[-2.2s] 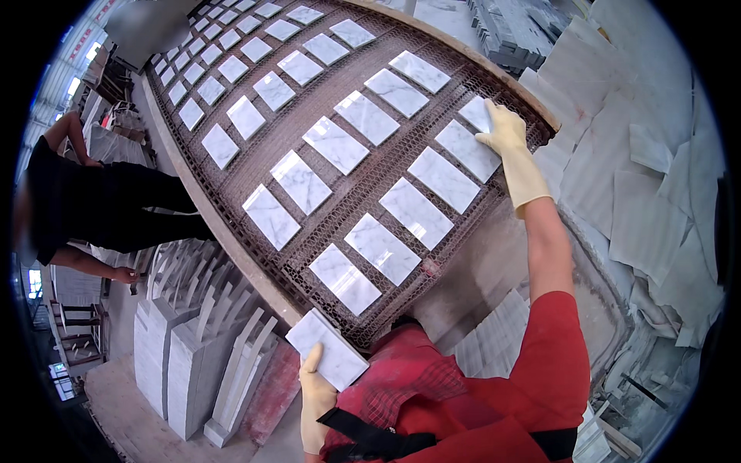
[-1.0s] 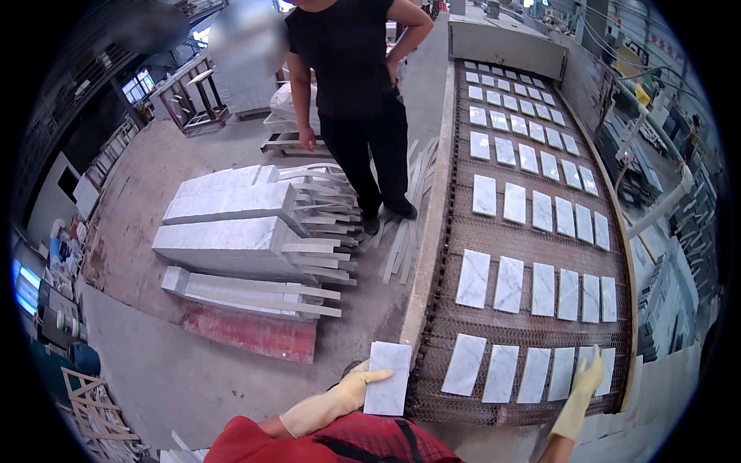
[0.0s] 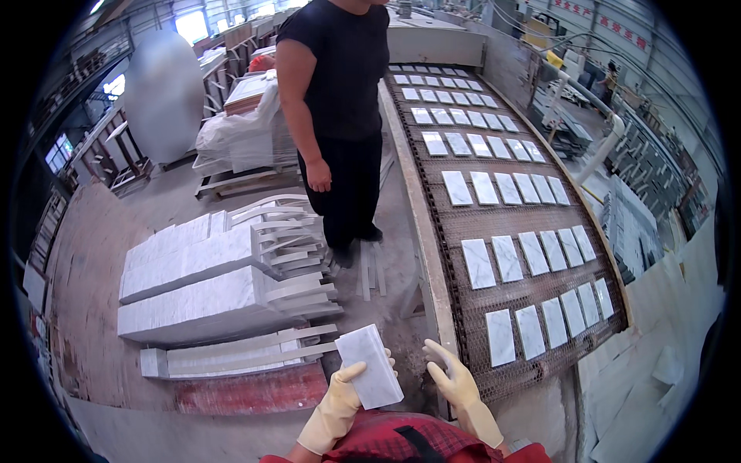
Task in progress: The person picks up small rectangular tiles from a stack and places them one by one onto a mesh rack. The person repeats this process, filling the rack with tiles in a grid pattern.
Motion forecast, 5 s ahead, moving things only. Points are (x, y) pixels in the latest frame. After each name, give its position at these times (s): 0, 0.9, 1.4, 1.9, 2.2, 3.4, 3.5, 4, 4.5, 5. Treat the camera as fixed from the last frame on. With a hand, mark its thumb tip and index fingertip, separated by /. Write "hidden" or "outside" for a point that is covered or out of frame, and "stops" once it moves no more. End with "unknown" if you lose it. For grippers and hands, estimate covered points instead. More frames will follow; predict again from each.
white marble tile: (369, 367) (379, 391) (407, 399) (388, 405) (400, 420) (437, 461) (425, 435) (445, 423) (446, 415) (421, 406)
left hand: (360, 366)/(379, 349) (369, 382)/(390, 383) (405, 399)/(401, 397) outside outside (473, 462)/(475, 461) (439, 427)/(437, 431) (457, 419)/(458, 422) (458, 408)/(463, 410) (431, 397)/(435, 393)
right hand: (428, 365)/(429, 342) (431, 390)/(436, 367) (431, 383)/(443, 359) (441, 391)/(456, 371) (451, 410)/(465, 390) outside outside outside (548, 460)/(550, 447) (506, 388)/(520, 374)

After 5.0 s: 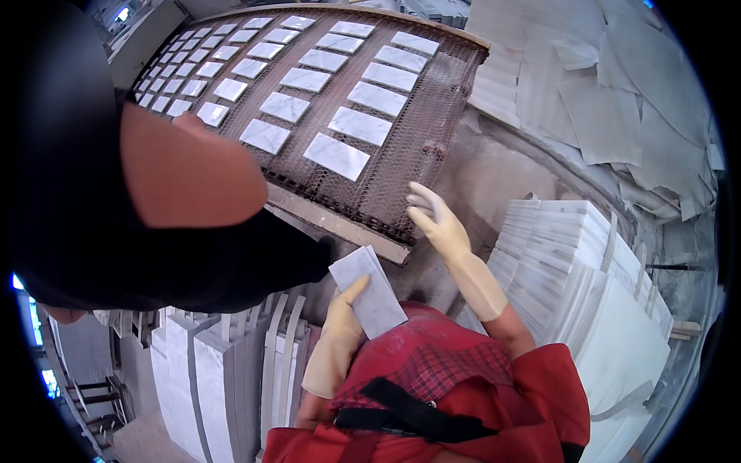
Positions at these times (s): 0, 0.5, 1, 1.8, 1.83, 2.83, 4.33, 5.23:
white marble tile: (368, 292) (345, 323) (335, 330) (341, 313) (342, 312) (339, 276) (359, 273) (345, 302)
left hand: (365, 279)/(368, 271) (337, 314)/(337, 305) (327, 323)/(329, 313) (335, 310)/(333, 297) (335, 307)/(332, 294) (346, 276)/(335, 262) (336, 278)/(318, 252) (325, 298)/(311, 269)
right hand: (411, 210)/(415, 187) (339, 181)/(336, 149) (342, 175)/(341, 145) (348, 275)/(331, 242) (350, 286)/(333, 251) (347, 312)/(328, 256) (357, 301)/(344, 255) (355, 328)/(335, 275)

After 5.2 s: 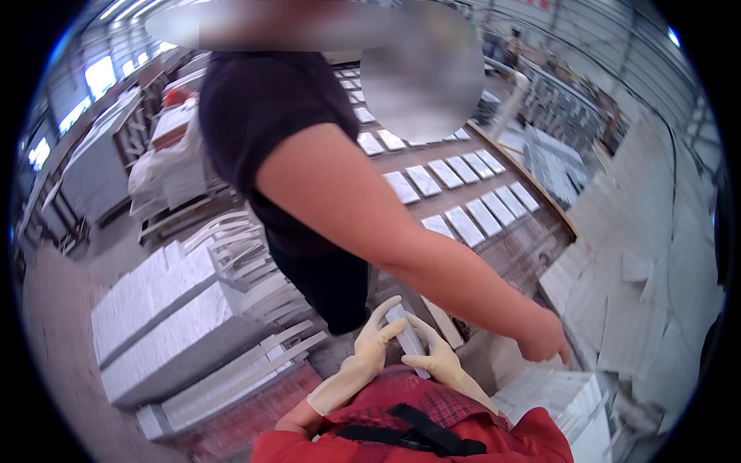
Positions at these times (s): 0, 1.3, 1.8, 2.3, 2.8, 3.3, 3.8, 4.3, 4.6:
white marble tile: (408, 338) (432, 353) (428, 353) (421, 345) (400, 338) (408, 344) (415, 349) (409, 351) (406, 352)
left hand: (402, 323)/(396, 299) (426, 350)/(417, 324) (426, 349)/(415, 325) (429, 331)/(412, 312) (405, 319)/(387, 307) (406, 318)/(391, 311) (411, 322)/(398, 314) (405, 324)/(394, 314) (405, 328)/(395, 316)

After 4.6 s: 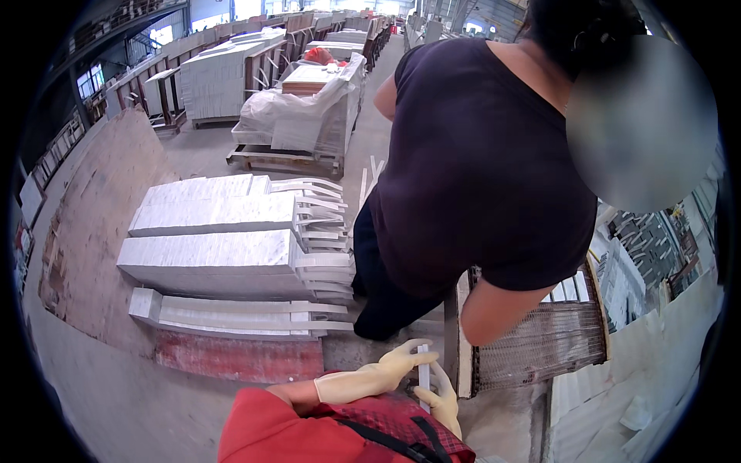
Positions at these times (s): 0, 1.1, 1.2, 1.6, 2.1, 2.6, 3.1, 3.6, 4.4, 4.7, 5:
white marble tile: (424, 376) (408, 345) (398, 333) (393, 333) (412, 333) (475, 325) (524, 339) stops
white marble tile: hidden (429, 353) (447, 348) (506, 344) stops
left hand: (436, 356)/(430, 343) (404, 311)/(403, 306) (394, 297)/(392, 296) (391, 298)/(391, 299) (411, 301)/(405, 297) (454, 307)/(447, 300) (263, 353)/(254, 347) (312, 353)/(307, 353) (304, 386)/(302, 385) (279, 442)/(278, 441) (246, 439)/(246, 439)
right hand: (414, 390)/(432, 361) (419, 370)/(437, 347) (435, 363)/(458, 344) (492, 354)/(515, 335) (482, 343)/(504, 324) (463, 344)/(472, 318) (510, 352)/(529, 333) (498, 301)/(515, 286) (488, 282)/(500, 266) (488, 281)/(496, 265) (447, 304)/(449, 284)

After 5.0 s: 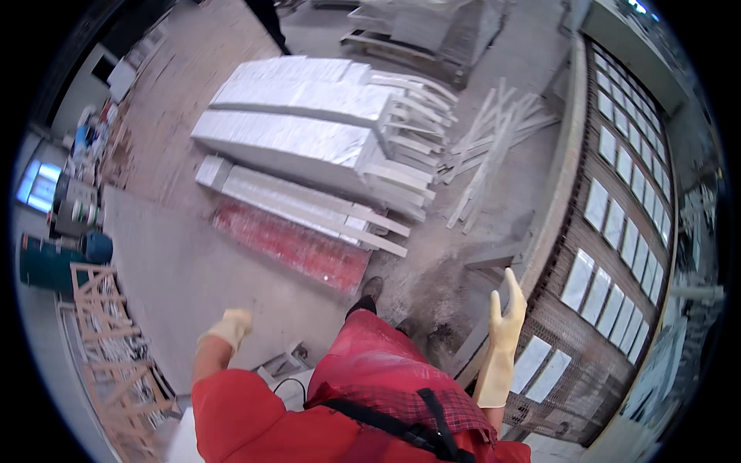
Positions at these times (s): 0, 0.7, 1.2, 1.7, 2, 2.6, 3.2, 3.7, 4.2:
stack of white marble tiles: hidden hidden (217, 171) (217, 171) (217, 173) (220, 170) (240, 193) (242, 211) (239, 213)
left hand: (247, 322)/(249, 321) (276, 241)/(275, 236) (231, 204)/(222, 195) (227, 168)/(226, 161) (228, 168)/(228, 164) (225, 180)/(219, 163) (241, 195)/(240, 197) (228, 205)/(243, 204) (230, 224)/(252, 214)
right hand: (497, 294)/(512, 272) (336, 208)/(340, 187) (262, 138)/(258, 121) (264, 139)/(260, 121) (264, 138)/(261, 120) (263, 138)/(260, 121) (263, 139)/(260, 121) (258, 138)/(259, 122) (251, 209)/(262, 209)

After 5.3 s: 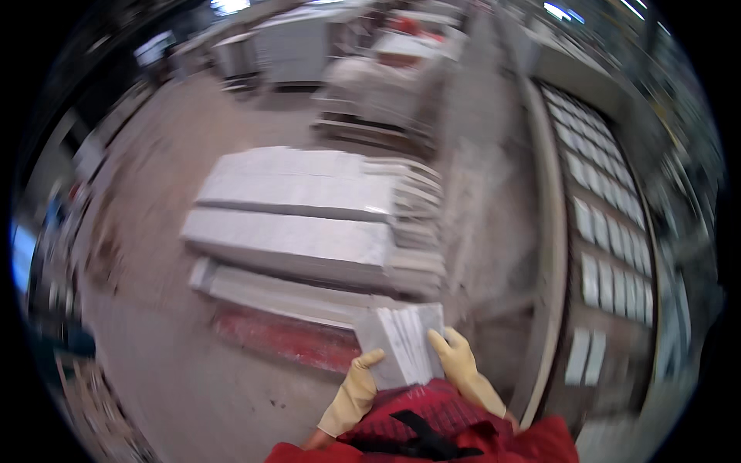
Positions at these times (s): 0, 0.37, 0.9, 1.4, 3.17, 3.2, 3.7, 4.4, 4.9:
stack of white marble tiles: (397, 345) (428, 343) (495, 363) hidden (552, 376) (552, 377) (542, 375) (539, 380) (531, 382)
white marble tile: hidden (495, 342) (581, 361) (620, 336) stops
white marble tile: hidden hidden hidden hidden hidden hidden (580, 395) (563, 398) (563, 394)
left hand: (378, 351)/(401, 338) (407, 336)/(434, 328) (485, 357)/(506, 346) unknown
right hand: (428, 333)/(429, 332) (502, 335)/(493, 333) (588, 355)/(592, 351) (623, 328)/(626, 322) (564, 380)/(553, 377) (564, 380)/(554, 377) (589, 390)/(584, 390) (548, 404)/(576, 390) (548, 403)/(579, 386)

